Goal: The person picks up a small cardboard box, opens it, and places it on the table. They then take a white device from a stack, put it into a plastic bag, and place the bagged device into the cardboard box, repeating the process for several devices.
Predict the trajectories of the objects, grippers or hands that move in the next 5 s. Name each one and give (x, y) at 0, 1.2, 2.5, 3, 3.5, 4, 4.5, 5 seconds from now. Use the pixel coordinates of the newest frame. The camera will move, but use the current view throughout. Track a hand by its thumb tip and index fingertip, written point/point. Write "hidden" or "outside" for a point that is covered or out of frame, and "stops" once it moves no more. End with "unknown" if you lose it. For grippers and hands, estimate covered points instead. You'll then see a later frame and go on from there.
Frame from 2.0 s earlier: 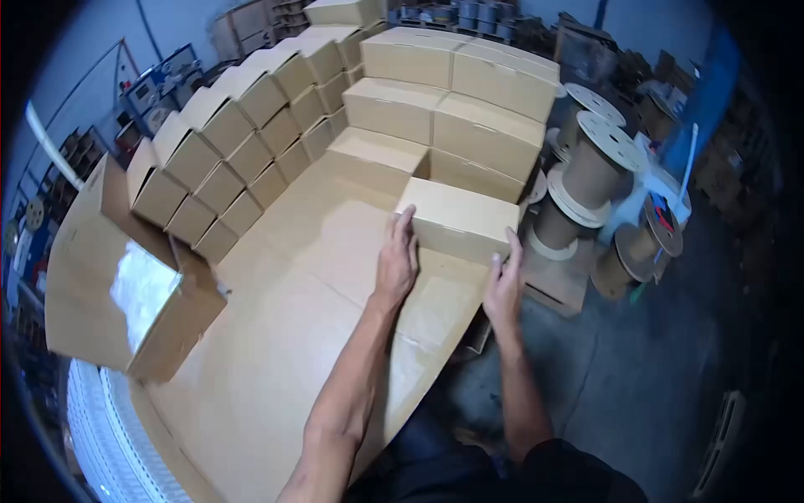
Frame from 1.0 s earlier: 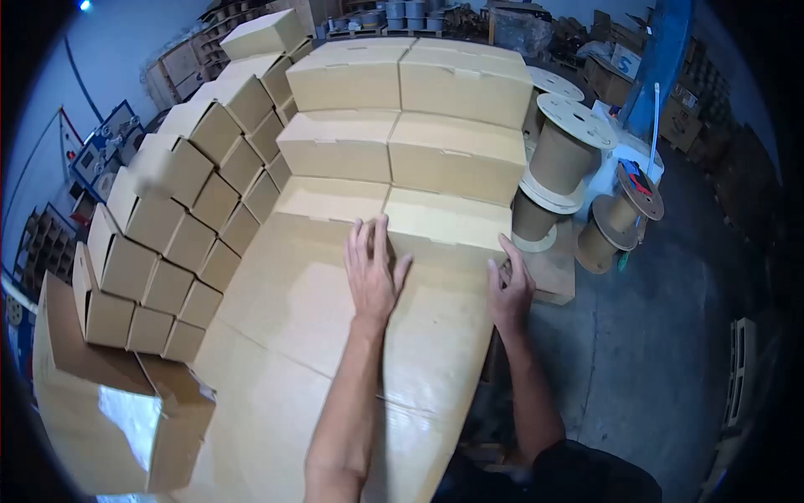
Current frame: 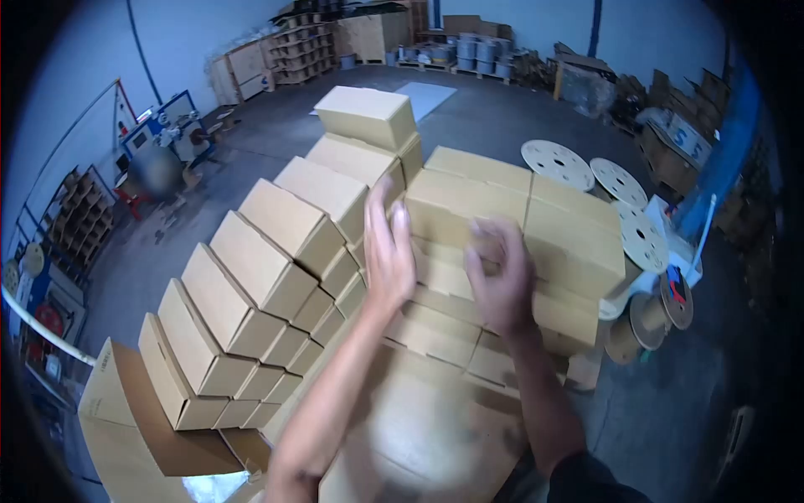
small cardboard box with hinged lid: (367, 117) (294, 320) outside outside stops
left hand: (400, 204)/(387, 180) (215, 402)/(217, 355) outside outside outside outside outside outside
right hand: (470, 251)/(482, 226) (381, 382)/(421, 311) outside/(273, 489) outside/(272, 469) outside/(279, 480) outside outside outside

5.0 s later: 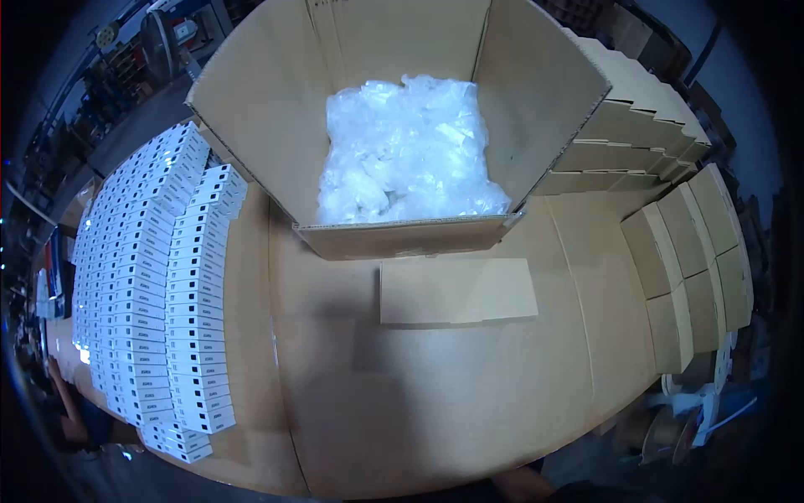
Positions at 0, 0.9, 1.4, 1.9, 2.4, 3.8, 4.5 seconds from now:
small cardboard box with hinged lid: (456, 292) (456, 292) (448, 305) (451, 300) (447, 281) (447, 264) (447, 264)
left hand: (355, 443)/(359, 448) (368, 406)/(339, 350) (383, 285)/(376, 273) (433, 324)/(396, 281) (386, 280)/(373, 285) (327, 427)/(291, 416) (221, 453)/(206, 445)
right hand: (431, 444)/(435, 431) (523, 363)/(561, 306) (523, 289)/(533, 279) (494, 298)/(519, 261) (508, 265)/(518, 245) (428, 364)/(425, 336) (237, 422)/(200, 415)

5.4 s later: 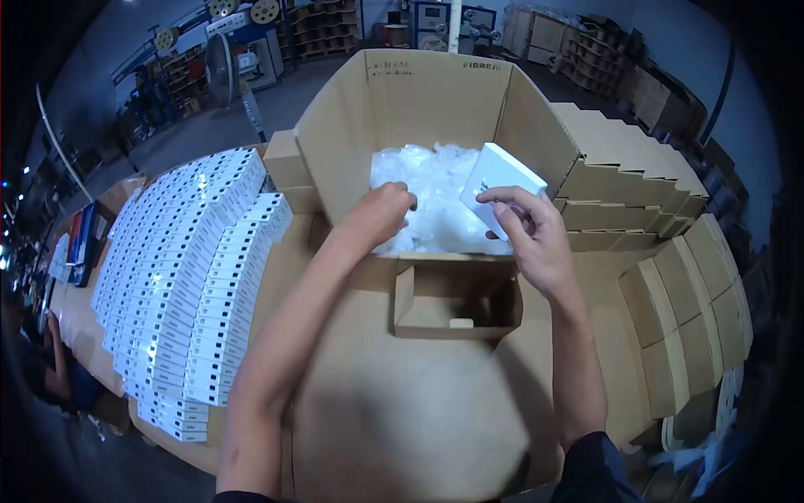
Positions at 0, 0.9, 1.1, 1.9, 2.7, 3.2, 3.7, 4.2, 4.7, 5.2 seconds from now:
white square device: (502, 189) (459, 165) (476, 148) (487, 367) (505, 410) (495, 384) (513, 401) (493, 423) (466, 443) (457, 420)
clear plastic bag: hidden (402, 122) (421, 129) (435, 379) (454, 414) (458, 412) (471, 406) (447, 422) (407, 448) (421, 436)
left hand: (404, 214)/(410, 208) (379, 114)/(379, 114) (394, 106)/(394, 107) (364, 374)/(357, 338) (402, 438)/(386, 389) (453, 424)/(454, 412) (443, 406)/(450, 392) (448, 440)/(435, 410) (424, 454)/(413, 429) (431, 447)/(414, 415)
right hand: (497, 208)/(482, 204) (446, 183)/(449, 182) (459, 168)/(461, 151) (467, 399)/(467, 396) (485, 433)/(484, 430) (490, 401)/(475, 400) (490, 424)/(494, 423) (470, 447)/(482, 436) (437, 472)/(454, 464) (482, 420)/(467, 403)

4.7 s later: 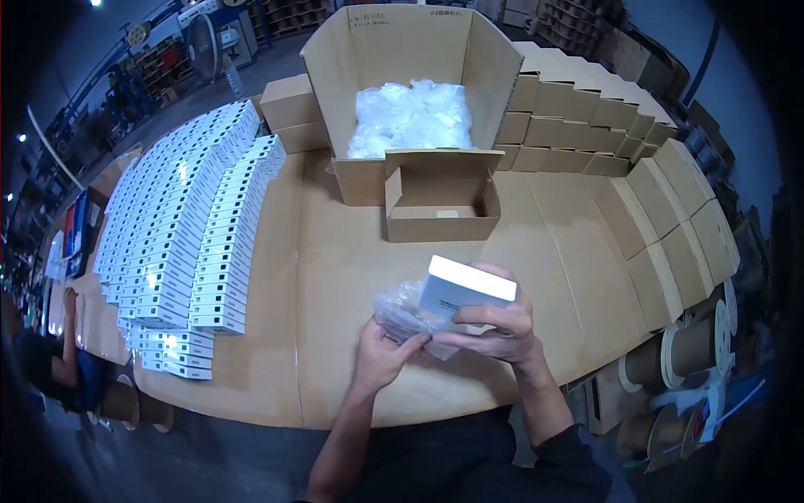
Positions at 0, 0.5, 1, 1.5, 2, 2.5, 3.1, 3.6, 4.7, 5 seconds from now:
white square device: (465, 294) (452, 274) (445, 287) (409, 289) (423, 314) (421, 307) (424, 310) (433, 309) (424, 311) (423, 291)
clear plastic bag: (410, 319) (422, 320) (424, 329) (415, 329) (430, 334) (420, 322) (424, 311) (433, 305) (425, 310) (423, 293)
left hand: (427, 334)/(414, 309) (433, 329)/(413, 300) (431, 329)/(421, 305) (382, 301)/(395, 290) (379, 296)/(402, 280) (384, 303)/(383, 295) (383, 307)/(379, 299) (411, 303)/(399, 284) (408, 318)/(406, 287) (418, 304)/(412, 268)
right hand: (442, 336)/(457, 316) (476, 274)/(459, 253) (459, 297)/(447, 286) (438, 325)/(443, 305) (450, 314)/(450, 307) (448, 302)/(450, 296) (457, 310)/(459, 304) (467, 280)/(466, 286) (439, 321)/(436, 300) (456, 303)/(450, 293)

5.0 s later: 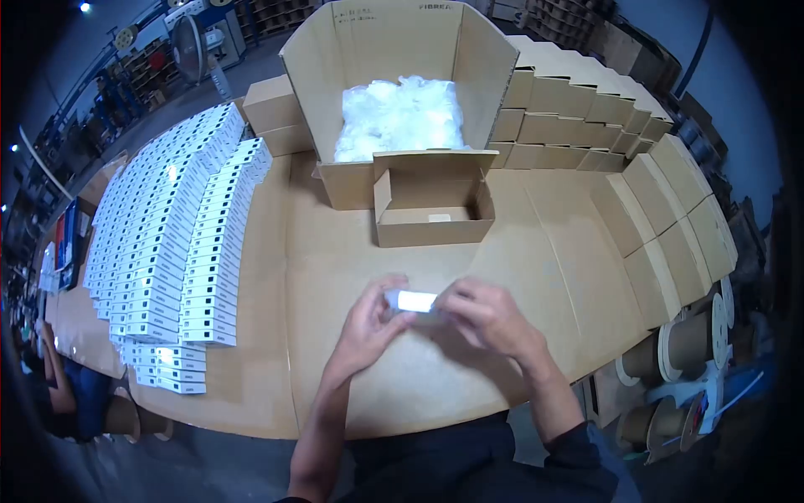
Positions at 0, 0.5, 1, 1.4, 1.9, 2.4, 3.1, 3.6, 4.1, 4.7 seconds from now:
white square device: (416, 302) (465, 189) (480, 194) (480, 198) stops
clear plastic bag: (416, 303) (464, 186) (480, 194) (480, 198) stops
white square device: hidden hidden hidden hidden (190, 345) (187, 343) (288, 304) (432, 89) (426, 82) (454, 166)
clear plastic bag: hidden hidden hidden hidden hidden hidden hidden hidden (384, 108) (432, 207)
left hand: (411, 315)/(404, 277) (406, 264)/(387, 221) (405, 263)/(384, 222) (401, 264)/(384, 222) (269, 334)/(256, 329) (215, 362)/(199, 344) (305, 352)/(301, 335) (362, 158)/(355, 149) (372, 100)/(360, 104) (296, 133)/(300, 150)
right hand: (451, 314)/(444, 304) (473, 211)/(476, 202) (485, 201)/(492, 201) (486, 207)/(491, 203) (309, 274)/(294, 256) (239, 328)/(210, 320) (302, 317)/(284, 298) (435, 111)/(425, 107) (402, 115)/(411, 91) (452, 187)/(450, 193)

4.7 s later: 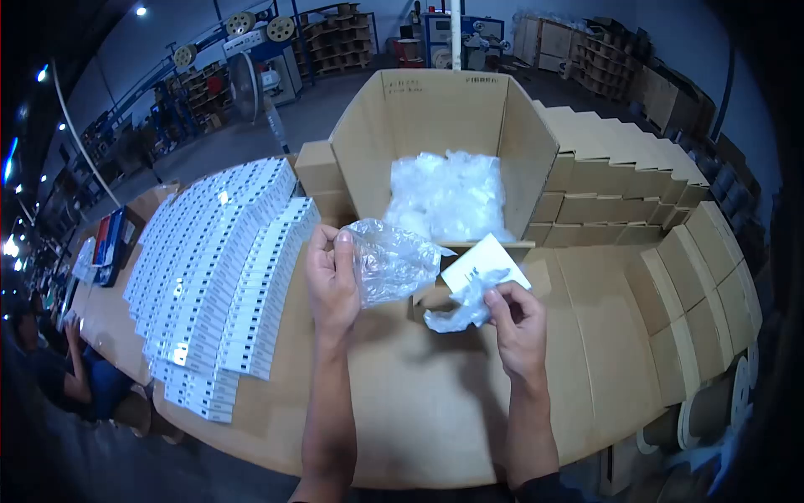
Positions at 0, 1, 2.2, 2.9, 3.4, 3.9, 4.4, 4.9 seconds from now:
white square device: (485, 273) (487, 194) (453, 379) (473, 373) (469, 371) (485, 371) (501, 359) (423, 377)
clear plastic bag: (462, 306) (446, 198) (420, 427) (428, 375) (431, 364) (432, 370) (434, 392) (437, 402)
left hand: (342, 230)/(345, 246) (387, 165)/(380, 166) (422, 407)/(422, 396) (419, 378)/(416, 360) (373, 352)/(357, 330) (410, 385)/(400, 358) (443, 406)/(435, 382) (438, 409)/(423, 375)
right hand: (482, 290)/(480, 293) (464, 202)/(470, 200) (448, 411)/(446, 401) (456, 392)/(465, 391) (458, 387)/(455, 392) (472, 381)/(468, 382) (519, 373)/(526, 363) (464, 383)/(444, 385)

